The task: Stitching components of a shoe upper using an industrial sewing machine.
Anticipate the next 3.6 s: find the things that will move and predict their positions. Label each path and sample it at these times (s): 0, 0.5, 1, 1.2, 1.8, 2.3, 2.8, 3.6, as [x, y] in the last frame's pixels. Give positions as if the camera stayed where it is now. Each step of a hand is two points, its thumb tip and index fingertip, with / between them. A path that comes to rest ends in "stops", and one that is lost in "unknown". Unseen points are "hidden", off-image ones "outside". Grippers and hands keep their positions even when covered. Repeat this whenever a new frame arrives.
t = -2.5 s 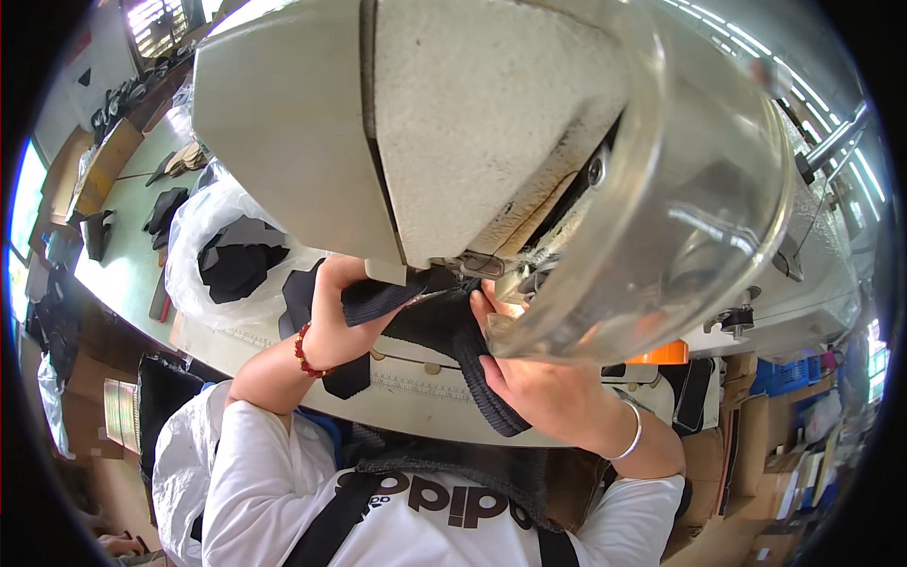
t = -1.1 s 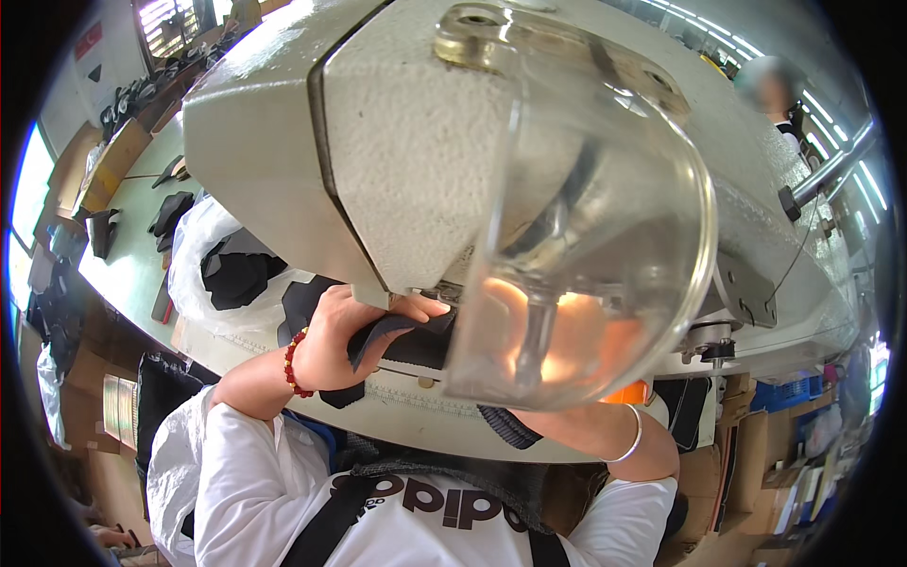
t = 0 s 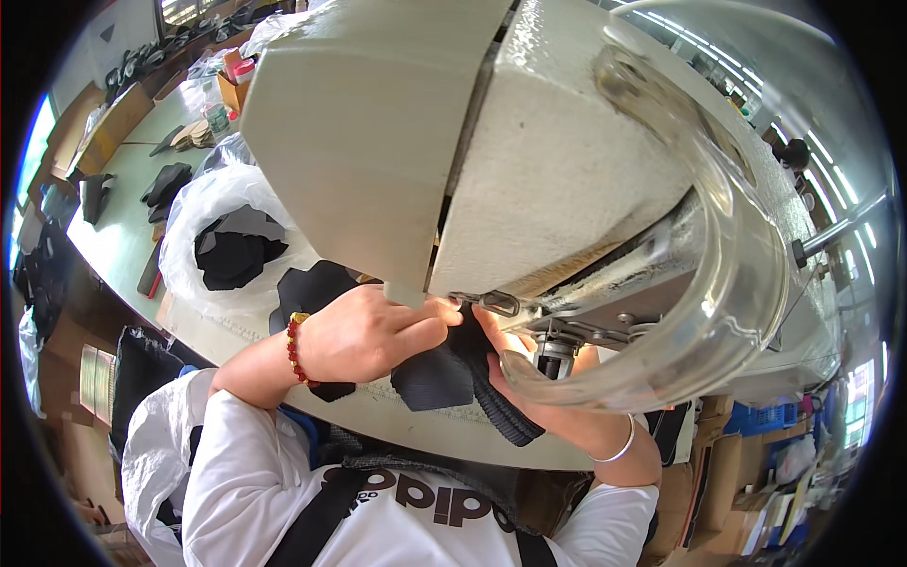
black shoe upper with ribbed cuff and gray lining: [465, 361] [465, 355] [450, 352] [491, 354] [434, 349] [438, 351] [447, 349] [454, 347]
left hand: [414, 341]/[429, 331] [422, 336]/[444, 318] [413, 340]/[436, 318] [411, 335]/[441, 313] [390, 315]/[426, 307] [391, 336]/[417, 315] [401, 329]/[426, 309] [402, 336]/[441, 312]
right hand: [521, 353]/[483, 338] [568, 307]/[503, 301] [519, 375]/[496, 338] [439, 409]/[453, 367] [485, 362]/[480, 356] [501, 365]/[494, 357] [501, 377]/[494, 353] [510, 350]/[484, 320]

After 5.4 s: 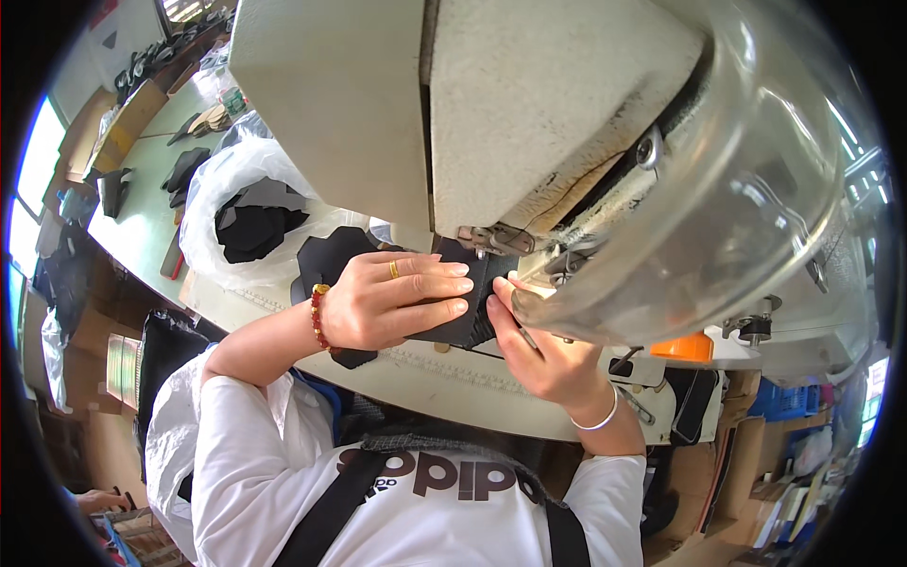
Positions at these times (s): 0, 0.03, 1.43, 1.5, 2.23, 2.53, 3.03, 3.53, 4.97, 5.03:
black shoe upper with ribbed cuff and gray lining: [471, 301] [471, 301] [480, 295] [480, 295] [485, 299] [479, 292] [477, 287] [483, 290] [479, 279] [478, 280]
left hand: [432, 305]/[453, 297] [433, 304]/[454, 297] [437, 298]/[456, 287] [441, 301]/[461, 288] [448, 294]/[467, 285] [429, 271]/[456, 257] [445, 319]/[455, 303] [450, 316]/[457, 303] [445, 276]/[455, 264] [447, 277]/[456, 266]
right hand: [515, 319]/[503, 313] [516, 319]/[504, 313] [535, 296]/[513, 274] [525, 302]/[510, 276] [553, 284]/[507, 273] [553, 289]/[511, 276] [544, 288]/[498, 279] [547, 296]/[508, 282] [507, 304]/[493, 282] [505, 306]/[494, 283]

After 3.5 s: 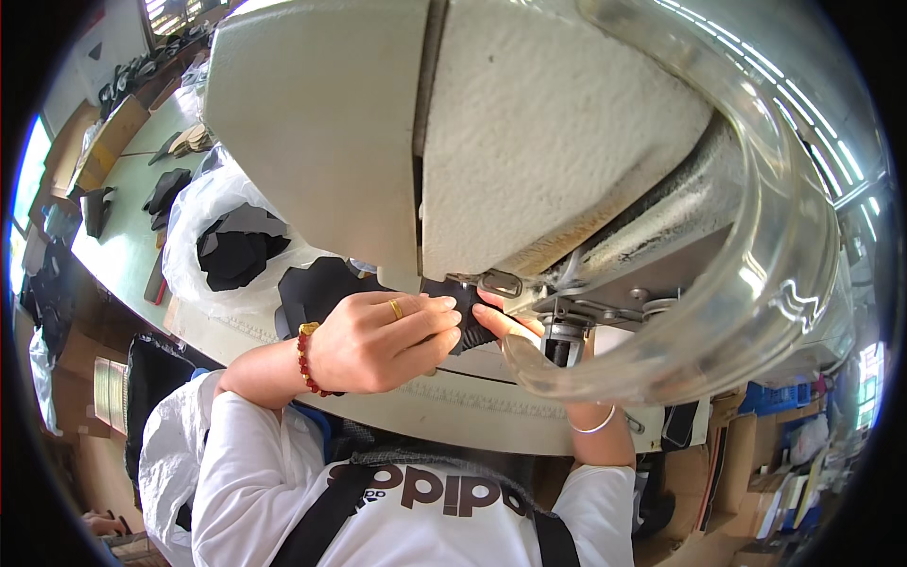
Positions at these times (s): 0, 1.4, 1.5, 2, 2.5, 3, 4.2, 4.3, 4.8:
black shoe upper with ribbed cuff and gray lining: [468, 315] [463, 304] [463, 304] [470, 300] [465, 304] [472, 301] stops
left hand: [437, 343]/[444, 331] [430, 303]/[440, 292] [432, 305]/[440, 294] [450, 318]/[453, 319] [443, 307]/[440, 295] [444, 317]/[449, 309] [456, 316]/[457, 307] [459, 316]/[459, 311] [449, 315]/[460, 313]
right hand: [532, 317]/[492, 304] [491, 326]/[478, 306] [490, 328]/[478, 306] [492, 329]/[474, 311] [508, 314]/[487, 299] [500, 324]/[480, 306] [502, 323]/[486, 299] [508, 318]/[490, 295] [515, 328]/[489, 307]

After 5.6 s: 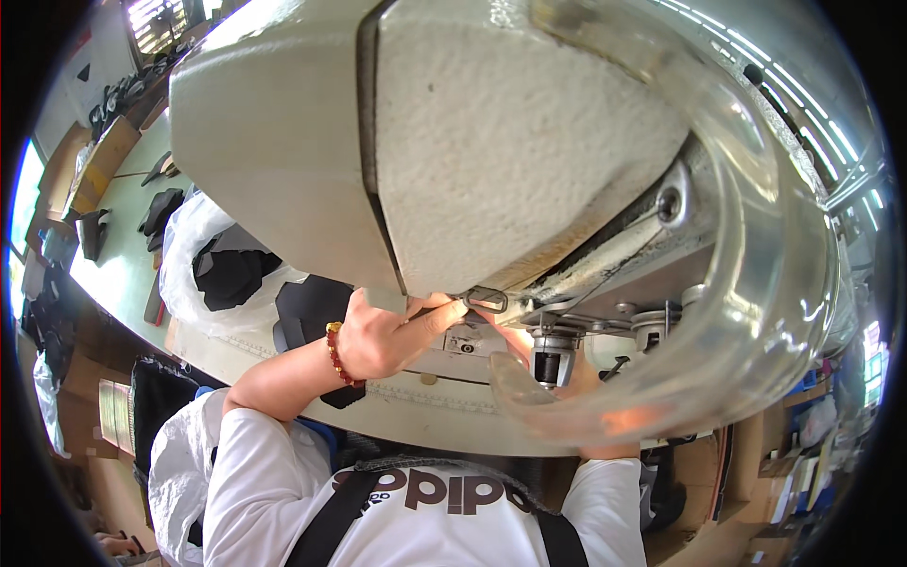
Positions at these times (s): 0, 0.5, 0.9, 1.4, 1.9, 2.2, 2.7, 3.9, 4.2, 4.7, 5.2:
black shoe upper with ribbed cuff and gray lining: [466, 304] [463, 304] [465, 303] [472, 298] hidden hidden hidden [494, 300] [574, 350] [621, 447] [731, 496]
left hand: [441, 321]/[458, 308] [440, 310]/[452, 305] [429, 322]/[451, 309] [432, 315]/[451, 305] [432, 319]/[458, 309] [421, 310]/[448, 301] [428, 310]/[441, 304] [428, 296]/[443, 294] [444, 343]/[436, 316] [531, 424]/[575, 375] [496, 444]/[548, 433]
right hand: [488, 338]/[470, 312] [501, 331]/[480, 315] [523, 311]/[491, 310] [506, 330]/[482, 296] [499, 334]/[485, 302] [494, 331]/[482, 301] [509, 330]/[500, 301] [533, 295]/[533, 293] [587, 366]/[589, 335] [687, 458]/[700, 429] [790, 497]/[797, 486]

